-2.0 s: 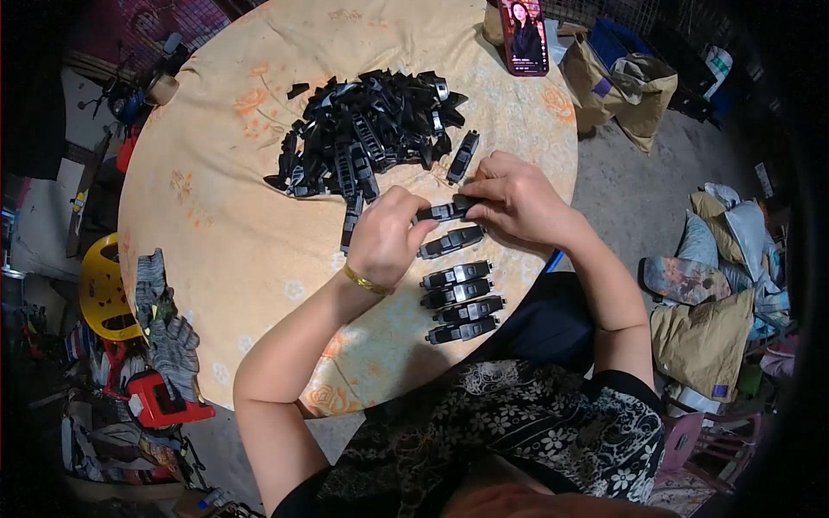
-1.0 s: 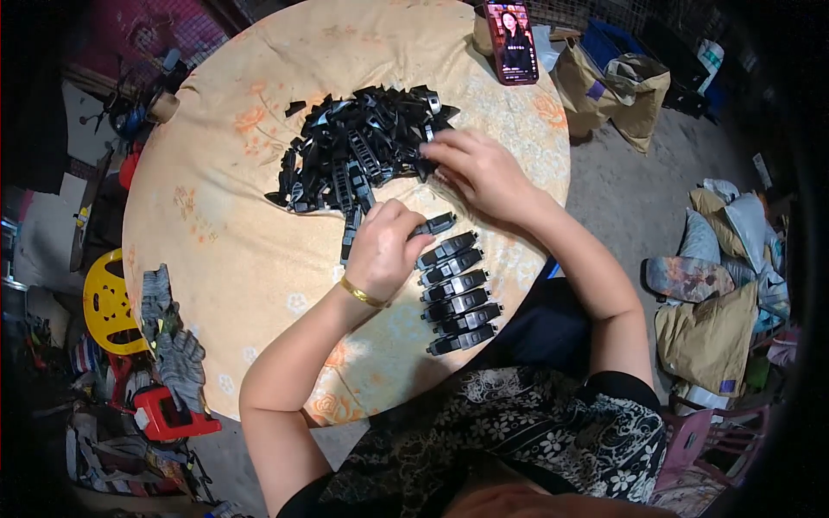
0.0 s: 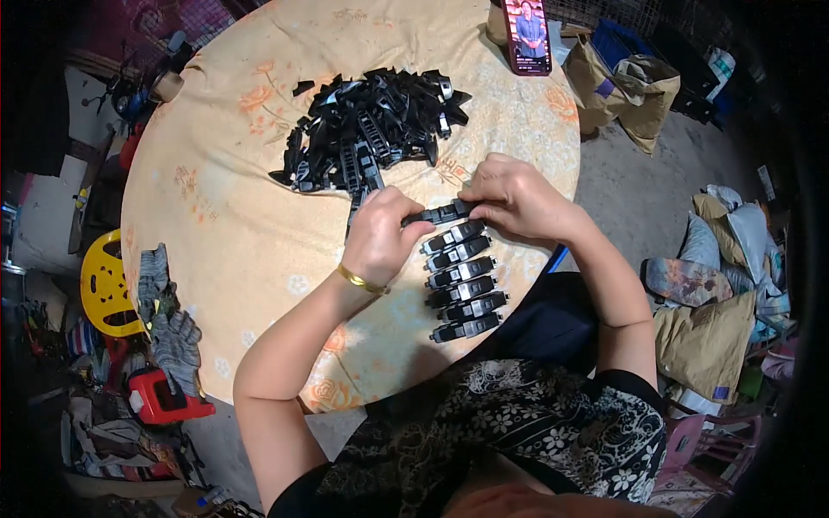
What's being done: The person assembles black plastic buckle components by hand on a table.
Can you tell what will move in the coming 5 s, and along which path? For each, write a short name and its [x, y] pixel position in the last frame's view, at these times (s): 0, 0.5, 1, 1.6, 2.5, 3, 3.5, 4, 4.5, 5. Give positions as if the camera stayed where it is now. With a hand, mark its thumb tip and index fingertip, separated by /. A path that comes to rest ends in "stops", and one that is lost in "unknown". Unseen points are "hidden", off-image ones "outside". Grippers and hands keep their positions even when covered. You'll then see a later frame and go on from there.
black plastic buckle body: [438, 214] [452, 260] stops
black plastic buckle body: [352, 218] [388, 215] [428, 213] [443, 222] [455, 235] [451, 257] stops
black plastic buckle body: [369, 170] [369, 170] [369, 170] [369, 170] [369, 170] [447, 181] [437, 185] [437, 185] [450, 179] [429, 201]
black plastic buckle body: [350, 166] [350, 166] [350, 166] [350, 166] [350, 166] [418, 192] [442, 219] [444, 215] [453, 235] [453, 235]
small black buckle cap: hidden hidden [458, 99] [458, 99] [458, 99] [458, 99] [458, 99] [458, 99] [459, 99] [455, 138]
left hand: [426, 226]/[418, 216] [407, 237]/[375, 215] [417, 226]/[416, 210] [427, 231]/[430, 214] [433, 233]/[426, 212] [403, 200]/[404, 184] [426, 230]/[425, 215] [430, 229]/[421, 221] [454, 219]/[447, 173] [424, 211]/[424, 202]
right hand: [476, 217]/[467, 195] [463, 214]/[456, 196] [469, 133]/[461, 123] [462, 202]/[457, 182] [451, 221]/[444, 203] [459, 175]/[451, 154] [475, 200]/[468, 180] [467, 224]/[459, 204] [464, 125]/[459, 110] [460, 139]/[456, 133]

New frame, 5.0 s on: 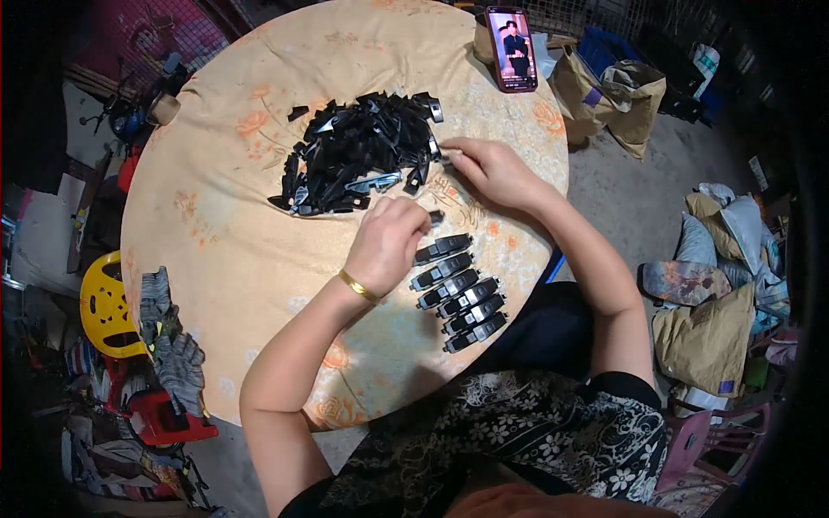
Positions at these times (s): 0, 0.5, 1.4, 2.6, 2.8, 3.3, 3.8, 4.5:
black plastic buckle body: [422, 221] [421, 221] [457, 284] stops
black plastic buckle body: hidden hidden hidden [429, 218] [421, 243] [430, 234] [432, 229] [443, 268]
small black buckle cap: [446, 158] [449, 209] hidden hidden hidden hidden hidden hidden
left hand: [418, 231]/[418, 222] [411, 235]/[405, 220] [433, 227]/[425, 203] [409, 230]/[432, 213] [409, 247]/[412, 232] [418, 247]/[411, 228] [415, 247]/[405, 236] [379, 198]/[376, 179]
right hand: [451, 158]/[447, 152] [458, 223]/[451, 200] [446, 176]/[426, 157] [450, 207]/[452, 182] [458, 231]/[450, 202] [461, 229]/[459, 210] [461, 227]/[458, 209] [453, 195]/[453, 178]

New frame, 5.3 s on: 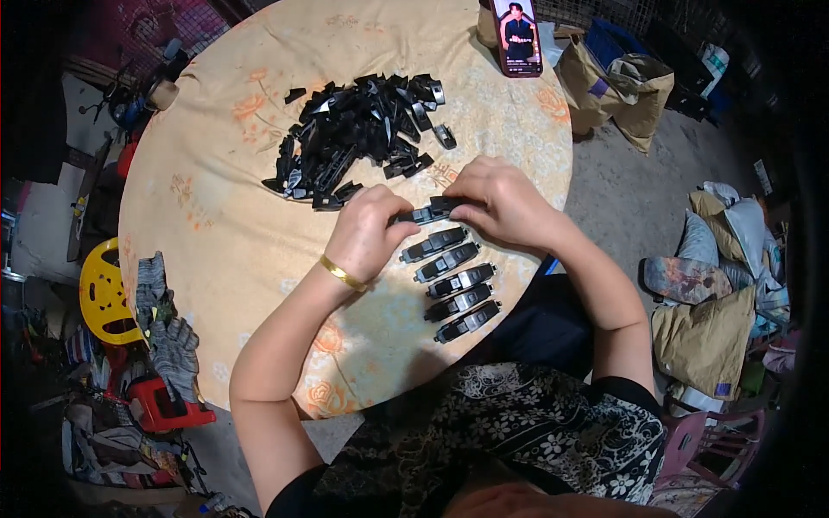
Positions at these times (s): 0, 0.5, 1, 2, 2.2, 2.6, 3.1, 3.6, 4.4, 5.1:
black plastic buckle body: [422, 215] [430, 225] [447, 236] stops
black plastic buckle body: hidden hidden hidden [412, 218] [418, 219] [423, 221] [414, 215] [413, 213] [417, 223] [436, 256]
small black buckle cap: hidden hidden hidden hidden [432, 198] [455, 193] [438, 198] [441, 198] hidden hidden
left hand: [412, 225]/[407, 211] [426, 238]/[422, 225] [419, 211]/[416, 186] [421, 221]/[409, 179] [418, 226]/[406, 195] [416, 229]/[411, 213] [414, 227]/[407, 211] [405, 228]/[395, 216] [419, 232]/[409, 218] [338, 172]/[329, 151]
right hand: [458, 216]/[452, 196] [447, 225]/[442, 209] [427, 142]/[428, 128] [433, 214]/[421, 190] [447, 207]/[442, 188] [470, 206]/[459, 183] [449, 203]/[436, 182] [453, 208]/[444, 189] [435, 225]/[431, 203] [438, 186]/[428, 165]

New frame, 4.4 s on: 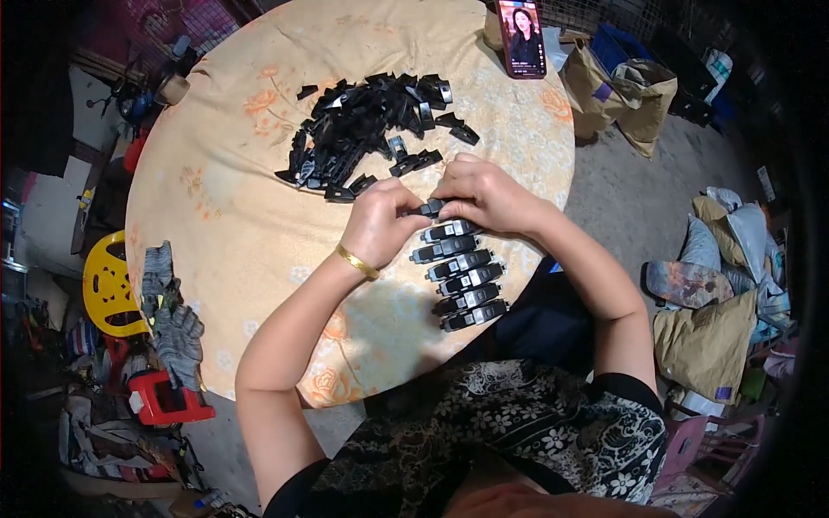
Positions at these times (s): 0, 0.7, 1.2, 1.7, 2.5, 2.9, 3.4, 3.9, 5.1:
black plastic buckle body: [429, 208] [446, 240] stops
black plastic buckle body: hidden [350, 153] [443, 204] [437, 207] [438, 228] stops
black plastic buckle body: hidden hidden hidden hidden [298, 152] [416, 199] [417, 200] [426, 220] [430, 222]
left hand: [428, 226]/[418, 212] [350, 166]/[342, 146] [426, 208]/[422, 192] [427, 222]/[421, 213] [310, 155]/[300, 138] [411, 206]/[410, 185] [410, 214]/[401, 202] [416, 224]/[402, 209] [416, 208]/[411, 192]
right hand: [443, 219]/[440, 197] [446, 181]/[438, 161] [470, 200]/[464, 180] [465, 219]/[460, 198] [427, 189]/[419, 175] [461, 195]/[463, 178] [449, 204]/[444, 184] [442, 224]/[439, 208] [460, 189]/[456, 170]

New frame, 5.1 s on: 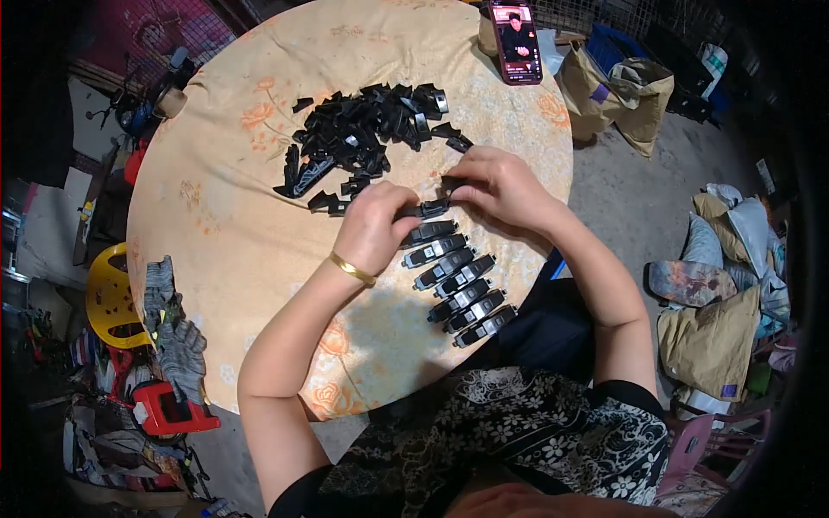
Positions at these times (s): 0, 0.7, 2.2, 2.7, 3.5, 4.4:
black plastic buckle body: [424, 210] [427, 209] [433, 259] stops
black plastic buckle body: [312, 176] [312, 176] hidden [414, 205] [430, 222] [438, 241]
left hand: [414, 220]/[407, 204] [411, 222]/[400, 215] [335, 180]/[328, 166] [408, 229]/[408, 197] [418, 235]/[409, 222] [345, 167]/[341, 154]
right hand: [456, 199]/[452, 180] [459, 210]/[453, 189] [459, 175]/[456, 162] [469, 204]/[465, 182] [464, 226]/[459, 208] [441, 196]/[437, 186]

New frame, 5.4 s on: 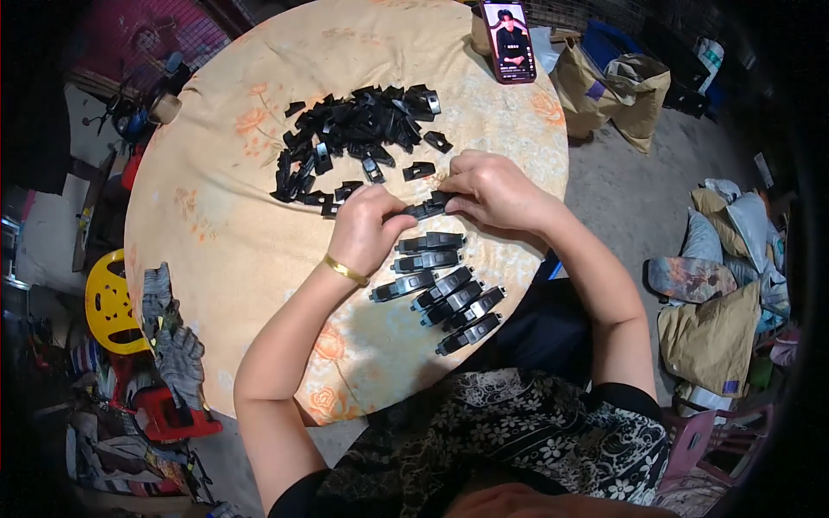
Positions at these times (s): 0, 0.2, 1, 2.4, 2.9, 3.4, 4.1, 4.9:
black plastic buckle body: [420, 210] [422, 215] [437, 232] stops
black plastic buckle body: hidden hidden [421, 164] [430, 209] [442, 229] stops
black plastic buckle body: hidden hidden hidden hidden hidden [408, 179] [416, 195] [444, 232]
small black buckle cap: [438, 141] [438, 141] [438, 141] [438, 141] [438, 148] [469, 172] [444, 196] hidden
left hand: [410, 221]/[399, 209] [414, 223]/[404, 215] [392, 156]/[390, 143] [424, 222]/[417, 209] [345, 156]/[354, 137] [404, 188]/[398, 173] [419, 201]/[410, 181] [429, 231]/[423, 220]
right hand: [451, 211]/[445, 191] [438, 223]/[436, 204] [454, 173]/[454, 169] [447, 218]/[438, 196] [441, 158]/[439, 147] [470, 181]/[470, 161] [449, 208]/[446, 190] [410, 148]/[414, 120]

